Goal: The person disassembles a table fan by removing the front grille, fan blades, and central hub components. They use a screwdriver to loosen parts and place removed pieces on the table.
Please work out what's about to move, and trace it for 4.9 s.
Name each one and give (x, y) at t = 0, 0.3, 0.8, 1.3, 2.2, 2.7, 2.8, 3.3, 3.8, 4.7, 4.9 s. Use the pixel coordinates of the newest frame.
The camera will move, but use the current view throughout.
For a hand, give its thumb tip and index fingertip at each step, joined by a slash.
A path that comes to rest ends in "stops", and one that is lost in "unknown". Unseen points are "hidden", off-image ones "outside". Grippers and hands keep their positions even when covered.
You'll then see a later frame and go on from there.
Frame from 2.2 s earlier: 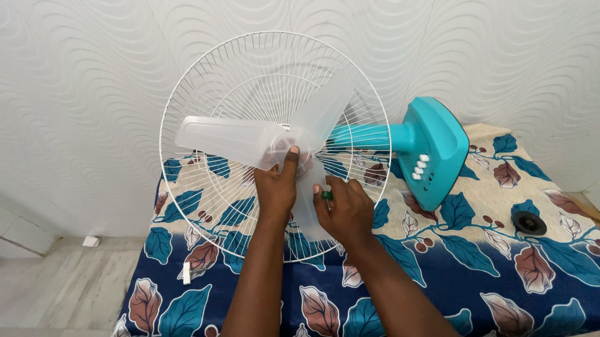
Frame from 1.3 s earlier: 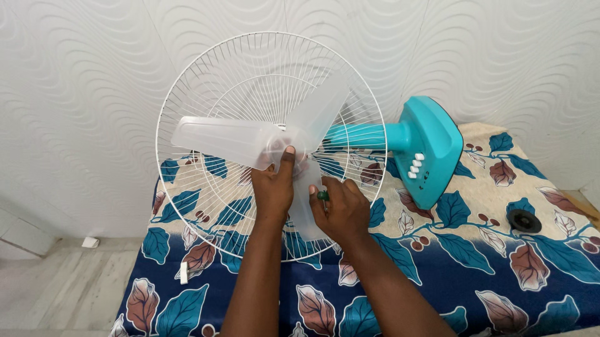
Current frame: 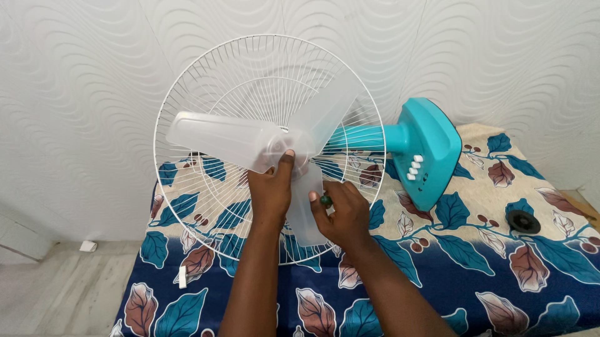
translucent three-blade fan propeller: (289, 151) (290, 152) (316, 146) (422, 121) (513, 160) (512, 179) (511, 181) (511, 191) (515, 193) stops
green-handled screwdriver: (325, 199) (331, 199) (355, 193) (441, 185) (523, 196) (514, 204) (513, 205) (519, 209) (531, 213) (538, 220) (546, 217)
left hand: (290, 151)/(285, 145) (280, 151)/(288, 144) (301, 145)/(314, 140) (383, 156)/(387, 159) (460, 216)/(450, 225) (458, 222)/(449, 219) (461, 227)/(448, 216) (472, 245)/(448, 210) (466, 236)/(445, 208) (459, 244)/(445, 218) (459, 242)/(448, 222)
right hand: (310, 193)/(318, 189) (312, 194)/(319, 191) (332, 182)/(327, 184) (420, 165)/(412, 171) (503, 181)/(493, 185) (499, 191)/(487, 199) (500, 192)/(491, 202) (504, 198)/(505, 207) (518, 199)/(508, 210) (516, 212)/(550, 227) (522, 215)/(557, 232)

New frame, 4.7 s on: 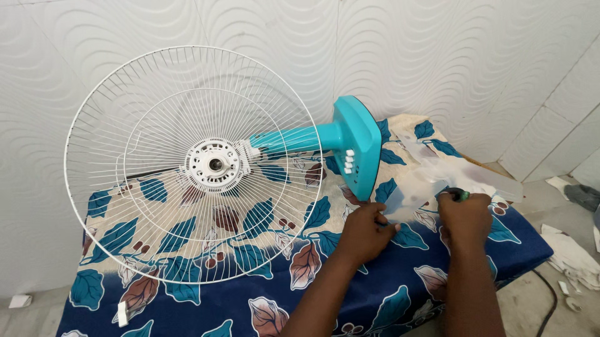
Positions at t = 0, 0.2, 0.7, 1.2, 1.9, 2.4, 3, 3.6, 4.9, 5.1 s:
green-handled screwdriver: (463, 196) (468, 193) (400, 186) (262, 194) (256, 197) stops
left hand: (399, 229)/(385, 208) (396, 228)/(387, 211) (289, 189)/(284, 194) (230, 174)/(205, 150) (232, 168)/(209, 152) (233, 168)/(201, 152) (215, 184)/(200, 154) (213, 185)/(203, 154) (226, 178)/(199, 160) (228, 176)/(198, 164)
right hand: (444, 192)/(474, 201) (449, 194)/(478, 204) (386, 170)/(382, 180) (252, 191)/(250, 177) (251, 197)/(248, 177) stops

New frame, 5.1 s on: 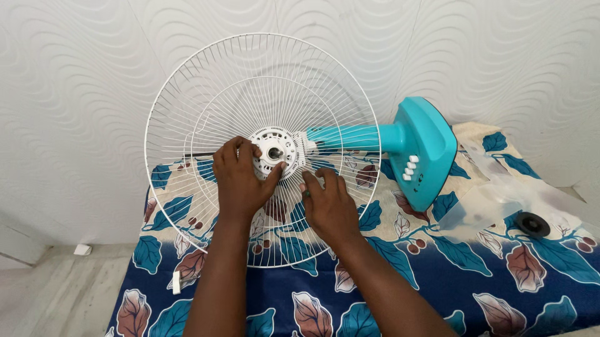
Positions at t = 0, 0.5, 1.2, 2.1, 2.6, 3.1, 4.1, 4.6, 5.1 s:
left hand: (282, 166)/(256, 151) (287, 161)/(258, 151) (267, 168)/(273, 140) (274, 170)/(263, 144) (289, 160)/(263, 162) (269, 168)/(263, 163) (288, 163)/(262, 168) (278, 173)/(264, 158) (287, 171)/(263, 161)

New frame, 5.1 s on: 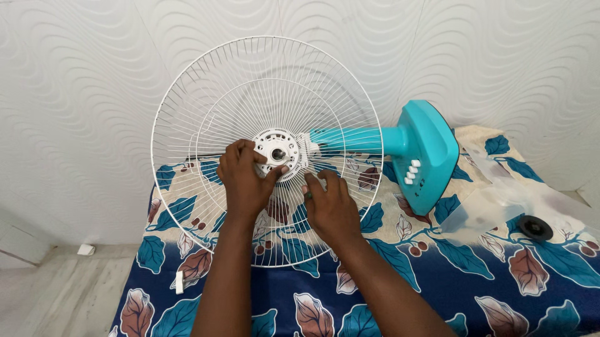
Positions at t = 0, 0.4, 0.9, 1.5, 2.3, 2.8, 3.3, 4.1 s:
left hand: (289, 171)/(266, 161) (290, 174)/(266, 143) (290, 174)/(268, 147) (289, 173)/(267, 142) (290, 172)/(262, 148) (291, 173)/(264, 154) (289, 172)/(264, 149) (291, 173)/(265, 158)

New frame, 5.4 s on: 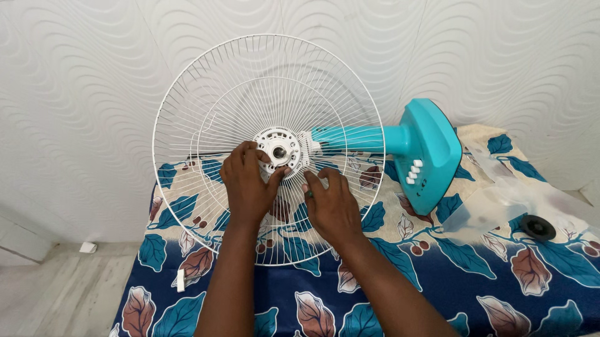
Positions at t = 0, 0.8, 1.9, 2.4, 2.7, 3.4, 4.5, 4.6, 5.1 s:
right hand: (305, 191)/(307, 173) (300, 190)/(297, 150) (300, 193)/(293, 156) (299, 193)/(295, 160) (301, 193)/(295, 156) (300, 193)/(295, 156) (298, 192)/(295, 161) stops

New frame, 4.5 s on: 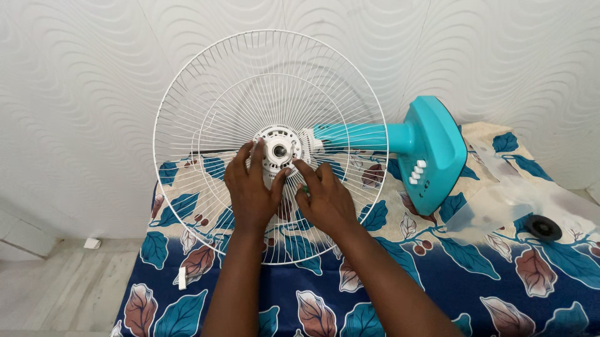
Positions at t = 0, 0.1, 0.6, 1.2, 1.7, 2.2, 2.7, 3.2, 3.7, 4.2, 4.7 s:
green-handled screwdriver: (306, 189) (306, 190) (305, 190) (305, 190) (306, 190) (304, 190) (306, 191) (306, 191) (314, 195) (317, 200) (320, 202)
white plastic grille lock nut: (279, 151) (281, 151) (279, 152) (280, 151) (280, 154) (277, 152) (280, 153) (282, 154) (282, 158) (283, 167) (284, 174)
left hand: (288, 173)/(261, 150) (289, 172)/(263, 157) (288, 173)/(265, 160) (289, 172)/(262, 154) (290, 172)/(266, 166) (288, 169)/(264, 147) (285, 167)/(266, 147) (289, 171)/(272, 149) (286, 170)/(271, 148) (286, 177)/(276, 158) (281, 180)/(272, 162)
right hand: (300, 191)/(297, 160) (300, 191)/(298, 162) (300, 191)/(298, 162) (301, 193)/(297, 156) (301, 190)/(299, 152) (301, 192)/(294, 156) (302, 193)/(295, 156) (301, 191)/(297, 154) (305, 187)/(311, 154) (307, 193)/(309, 166) (308, 192)/(311, 168)

